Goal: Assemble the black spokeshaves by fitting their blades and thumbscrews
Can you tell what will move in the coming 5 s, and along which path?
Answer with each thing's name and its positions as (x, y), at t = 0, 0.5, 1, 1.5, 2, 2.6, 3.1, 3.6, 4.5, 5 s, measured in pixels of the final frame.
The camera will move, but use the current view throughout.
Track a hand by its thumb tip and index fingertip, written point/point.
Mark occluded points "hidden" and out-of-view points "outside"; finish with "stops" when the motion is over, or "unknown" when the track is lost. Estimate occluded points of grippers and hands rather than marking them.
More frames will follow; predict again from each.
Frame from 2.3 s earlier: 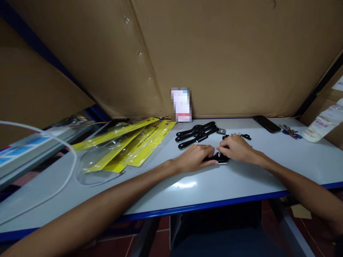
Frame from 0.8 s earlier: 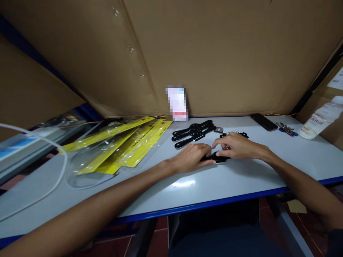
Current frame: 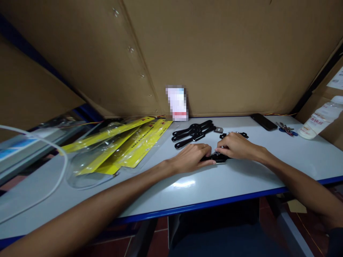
black spokeshave: (219, 158) (219, 158) (219, 158) (219, 158) (219, 158) (219, 158) (219, 159) (219, 159) (226, 128) (252, 127)
left hand: (216, 162)/(206, 158) (216, 162)/(206, 158) (216, 162)/(207, 159) (216, 162)/(208, 160) (216, 162)/(208, 159) (216, 163)/(207, 159) (216, 164)/(208, 159) (216, 163)/(206, 159) (197, 139)/(196, 134) (196, 140)/(195, 134)
right hand: (217, 151)/(224, 156) (217, 152)/(225, 158) (227, 155)/(223, 153) (231, 157)/(226, 157) (228, 150)/(218, 154) (218, 151)/(225, 155) (217, 154)/(221, 156) (216, 153)/(219, 153) (230, 134)/(231, 129) (246, 125)/(250, 124)

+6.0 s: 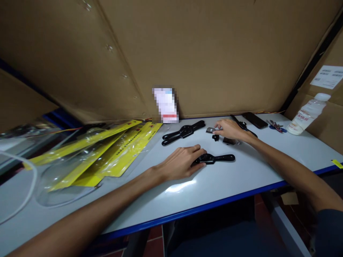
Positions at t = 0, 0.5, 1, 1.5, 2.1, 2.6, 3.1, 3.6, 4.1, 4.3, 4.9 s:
slotted steel blade: (211, 130) (209, 126) (205, 153) (207, 155) stops
left hand: (204, 162)/(206, 156) (205, 162)/(204, 154) (202, 165)/(193, 159) (201, 162)/(190, 159) (201, 162)/(191, 157) stops
right hand: (214, 132)/(216, 129) (211, 129)/(210, 126) (207, 151)/(210, 147) (209, 152)/(209, 152) (210, 152)/(208, 153) (210, 152)/(209, 153) (210, 151)/(209, 152) (210, 151)/(209, 153) (211, 151)/(208, 152) (210, 151)/(209, 152) (226, 125)/(227, 128)

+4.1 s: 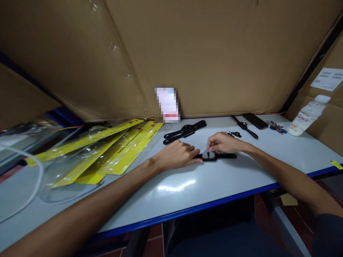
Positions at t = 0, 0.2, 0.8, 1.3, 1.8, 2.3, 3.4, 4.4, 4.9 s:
slotted steel blade: (230, 141) (230, 141) (230, 141) (230, 141) (230, 141) (230, 141) (229, 138) (208, 149) (219, 135)
right hand: (212, 150)/(210, 152) (211, 151)/(210, 152) (227, 125)/(228, 128) (235, 133)/(232, 131) (234, 133)/(231, 134) (222, 135)/(218, 131) (229, 143)/(229, 137) (208, 144)/(211, 144) (218, 130)/(220, 131)

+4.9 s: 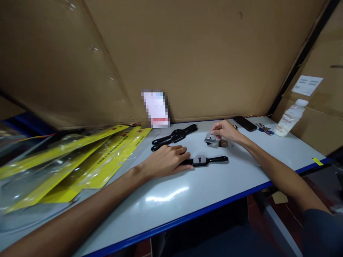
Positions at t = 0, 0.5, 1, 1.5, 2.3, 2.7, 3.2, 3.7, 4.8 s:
slotted steel blade: (211, 138) (204, 140) (204, 140) (204, 140) (204, 140) (204, 140) (204, 140) (204, 140) hidden
black blade cap: hidden (229, 137) (226, 142) (222, 137) (201, 159) stops
small silver screw: hidden hidden hidden hidden hidden hidden (213, 134) (213, 132) (195, 145)
left hand: (194, 166)/(184, 161) (194, 166)/(184, 162) (194, 166)/(184, 160) (195, 166)/(184, 160) (195, 167)/(185, 160) (195, 166)/(184, 162) (195, 167)/(185, 161) (196, 161)/(190, 156) (194, 152)/(193, 153)
right hand: (210, 134)/(211, 135) (228, 138)/(233, 136) (227, 141)/(228, 139) (222, 138)/(224, 139) (207, 137)/(206, 141) (220, 131)/(218, 130) (213, 135)/(215, 135) (213, 133)/(214, 135) (196, 145)/(199, 147)

